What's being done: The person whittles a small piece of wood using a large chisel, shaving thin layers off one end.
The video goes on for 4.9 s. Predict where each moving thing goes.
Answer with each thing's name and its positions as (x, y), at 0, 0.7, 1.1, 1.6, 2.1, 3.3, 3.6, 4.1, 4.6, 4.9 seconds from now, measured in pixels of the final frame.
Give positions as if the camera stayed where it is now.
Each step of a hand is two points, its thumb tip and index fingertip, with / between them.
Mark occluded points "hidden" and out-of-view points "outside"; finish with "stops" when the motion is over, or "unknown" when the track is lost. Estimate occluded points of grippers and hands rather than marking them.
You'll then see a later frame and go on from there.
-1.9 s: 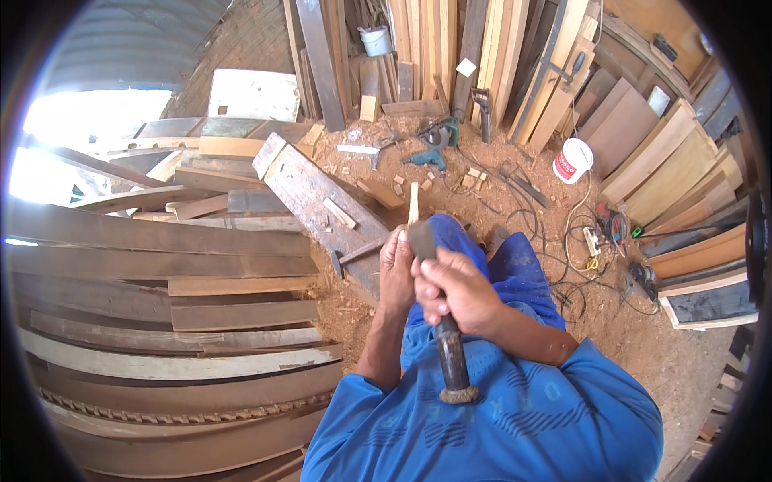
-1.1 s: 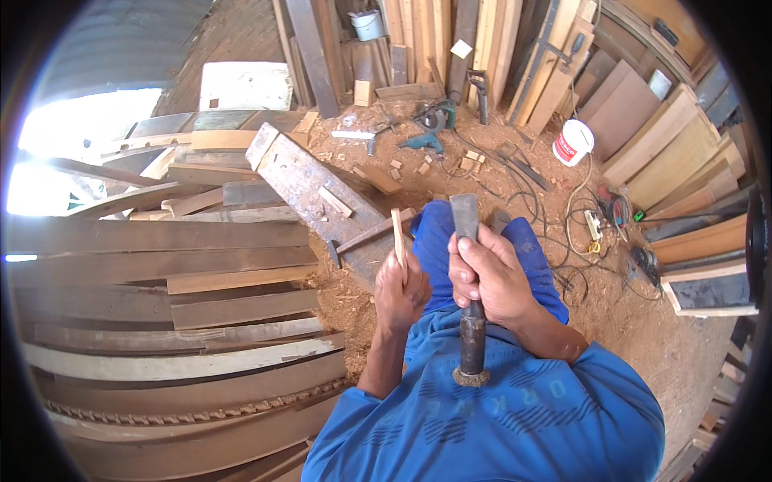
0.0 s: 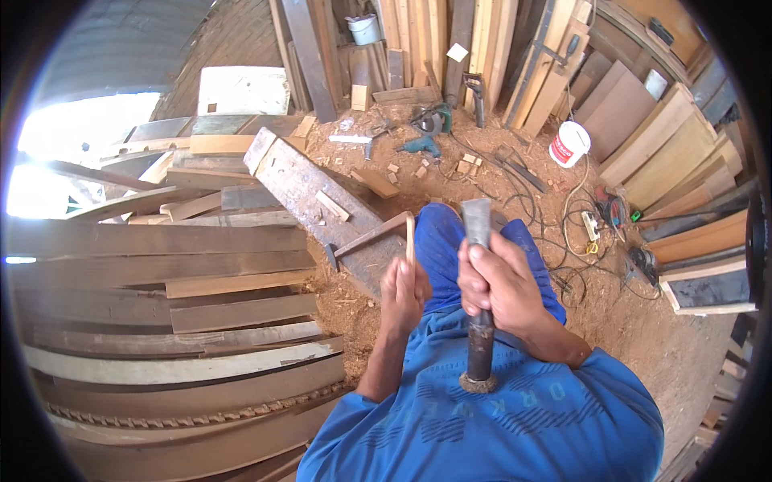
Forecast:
large chisel with dark handle: (480, 295) (447, 317) (476, 259) (465, 254) (433, 321) (437, 323) (441, 324) (477, 289) (452, 317) (503, 263)
small thin wooden peg: (410, 246) (419, 224) (435, 252) (434, 242) (407, 223) (407, 222) (407, 231) (418, 249) (432, 233) (430, 282)
left hand: (402, 261)/(416, 280) (412, 249)/(426, 258) (426, 270)/(433, 279) (421, 257)/(441, 271) (395, 237)/(417, 242) (392, 238)/(411, 248) (395, 251)/(418, 261) (408, 259)/(430, 262) (421, 263)/(437, 275) (429, 298)/(437, 308)
right hand: (475, 246)/(467, 256) (433, 276)/(424, 288) (450, 235)/(448, 231) (448, 219)/(440, 223) (416, 276)/(408, 290) (418, 282)/(410, 294) (423, 284)/(416, 298) (476, 239)/(463, 249) (442, 275)/(430, 283) (491, 232)/(486, 233)

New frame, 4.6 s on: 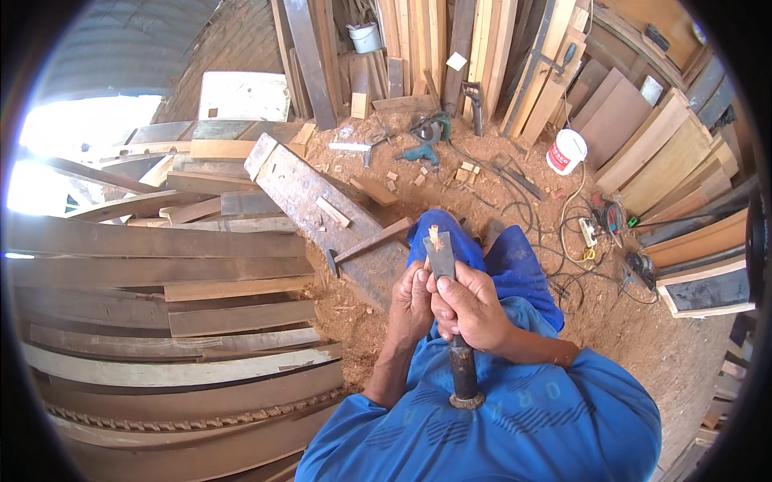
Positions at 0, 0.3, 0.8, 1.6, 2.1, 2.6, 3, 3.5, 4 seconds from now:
large chisel with dark handle: (454, 319) (503, 267) (471, 263) (457, 316) (439, 316) (477, 314) (439, 322) (501, 295) (449, 320)
small thin wooden peg: (433, 239) (431, 287) (442, 249) (434, 240) (402, 216) (408, 222) (414, 228) (428, 299) (422, 232)
left hand: (423, 268)/(438, 280) (429, 303)/(437, 313) (431, 266)/(450, 278) (430, 268)/(440, 274) (386, 231)/(407, 232) (446, 303)/(452, 315) (400, 250)/(414, 244) (423, 312)/(433, 320) (420, 263)/(425, 262)
right hand: (443, 279)/(432, 287) (491, 237)/(487, 238) (447, 238)/(446, 246) (450, 270)/(439, 284) (419, 267)/(412, 279) (474, 278)/(462, 292) (422, 278)/(416, 290) (506, 254)/(493, 265) (434, 278)/(428, 290)

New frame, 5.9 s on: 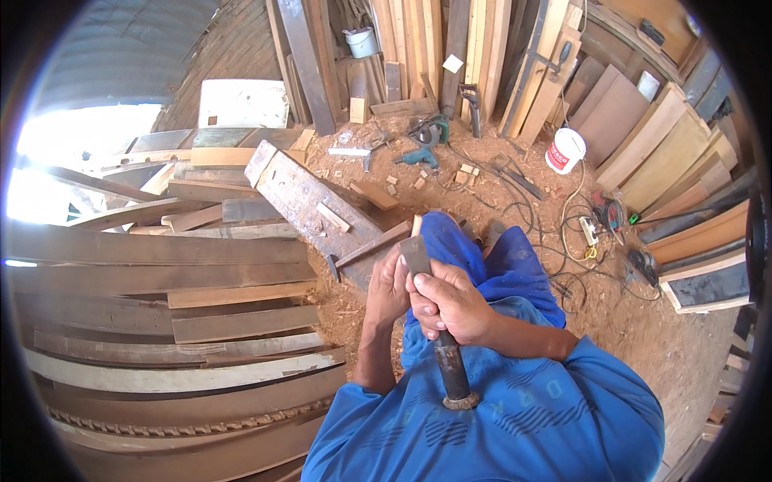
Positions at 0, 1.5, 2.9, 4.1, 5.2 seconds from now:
large chisel with dark handle: (438, 323) (456, 314) (437, 326) (479, 260) (472, 310)
small thin wooden peg: (416, 229) hidden (409, 236) (445, 258) (446, 296)
left hand: (406, 255)/(414, 247) (428, 282)/(430, 295) (398, 253)/(416, 264) (436, 273)/(449, 281) (434, 302)/(445, 311)
right hand: (420, 277)/(413, 289) (447, 274)/(438, 285) (419, 283)/(413, 296) (451, 237)/(455, 243) (473, 266)/(460, 279)

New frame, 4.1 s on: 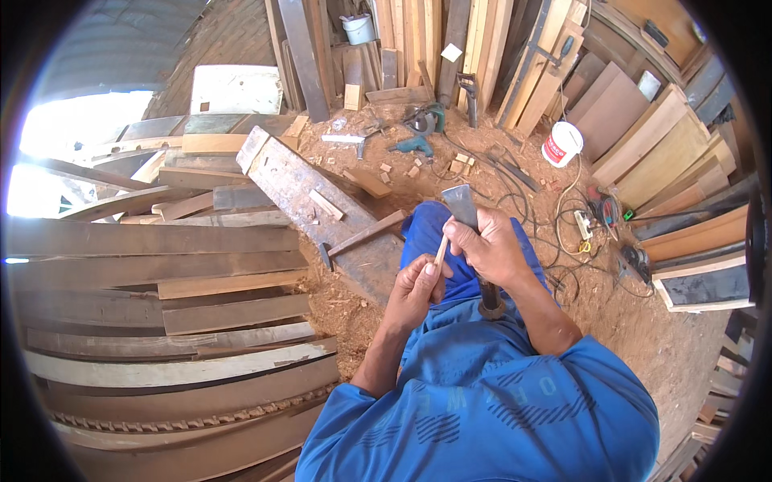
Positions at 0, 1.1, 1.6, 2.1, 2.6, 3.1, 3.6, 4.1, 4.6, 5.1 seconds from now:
large chisel with dark handle: (476, 252) (471, 303) (436, 315) (462, 262) (457, 267) (451, 309) (434, 307) (451, 308) (433, 315) (466, 296)
small thin wooden peg: (442, 249) (441, 288) (411, 223) (424, 256) (417, 231) (408, 220) (398, 207) (399, 208) (399, 209) (421, 273)
left hand: (432, 265)/(446, 273) (429, 294)/(440, 303) (406, 248)/(417, 243) (411, 266)/(430, 267) (407, 245)/(427, 259) (418, 263)/(427, 279) (386, 219)/(406, 227) (419, 261)/(430, 274) (385, 225)/(405, 222) (414, 288)/(433, 293)
right hand: (449, 228)/(452, 234) (472, 258)/(458, 271) (419, 267)/(409, 279) (433, 236)/(436, 238) (458, 216)/(442, 218) (444, 260)/(434, 274) (417, 255)/(409, 264) (442, 268)/(435, 279) (412, 265)/(405, 276) (461, 260)/(449, 270)

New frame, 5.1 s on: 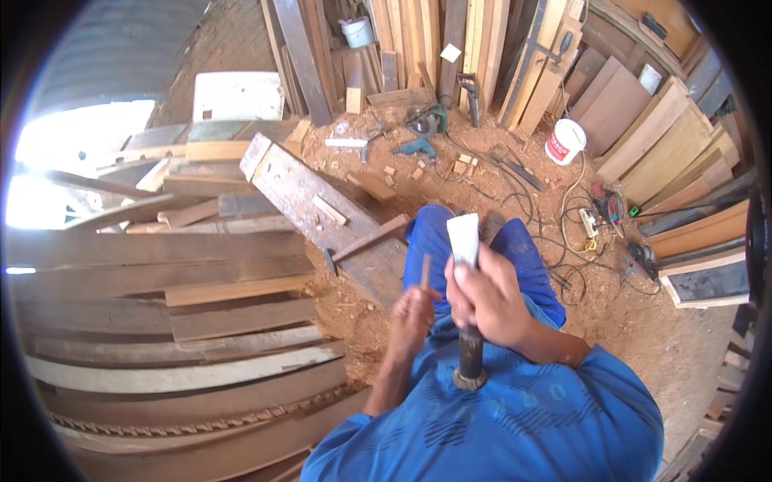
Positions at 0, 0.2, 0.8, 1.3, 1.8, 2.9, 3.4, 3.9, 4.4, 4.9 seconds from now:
large chisel with dark handle: (468, 301) (466, 262) (454, 275) (436, 323) (449, 304) (447, 320) (456, 295) (447, 321) (472, 288) (435, 315)
small thin wooden peg: (425, 276) (424, 245) (415, 236) (411, 228) (410, 240) (418, 228) (415, 229) (420, 226) (414, 265) (409, 212)
left hand: (418, 291)/(437, 297) (410, 263)/(432, 262) (410, 248)/(427, 260) (403, 242)/(416, 241) (400, 252)/(424, 260) (406, 250)/(423, 264) (404, 239)/(424, 254) (405, 237)/(421, 256) (407, 274)/(423, 292) (392, 226)/(413, 239)
right hand: (463, 266)/(451, 275) (441, 234)/(440, 235) (451, 225)/(440, 225) (417, 276)/(411, 288) (439, 250)/(429, 262) (430, 278)/(422, 293) (450, 239)/(440, 250) (428, 276)/(422, 291) (473, 257)/(460, 265) (418, 266)/(411, 277)

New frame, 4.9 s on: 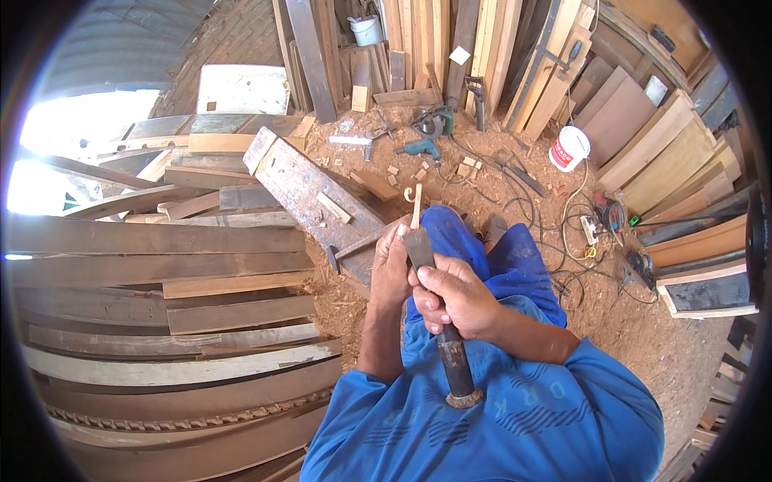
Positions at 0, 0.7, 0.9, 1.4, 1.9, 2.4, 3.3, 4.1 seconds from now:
large chisel with dark handle: (442, 318) (479, 268) (474, 265) (475, 272) (469, 312) (447, 321) (482, 260) (445, 326)
small thin wooden peg: (416, 214) (441, 264) (445, 257) (429, 247) (428, 238) (426, 228) (443, 261) (422, 233)
left hand: (399, 228)/(420, 242) (433, 272)/(443, 283) (443, 267)/(453, 276) (425, 257)/(438, 275) (438, 288)/(439, 291) (420, 252)/(427, 251) (436, 271)/(449, 275) (410, 258)/(428, 254)
right hand: (425, 268)/(418, 280) (453, 238)/(453, 237) (449, 246)/(449, 242) (478, 218)/(467, 215) (471, 266)/(457, 275) (430, 272)/(422, 280) (455, 238)/(458, 244) (431, 277)/(421, 287)

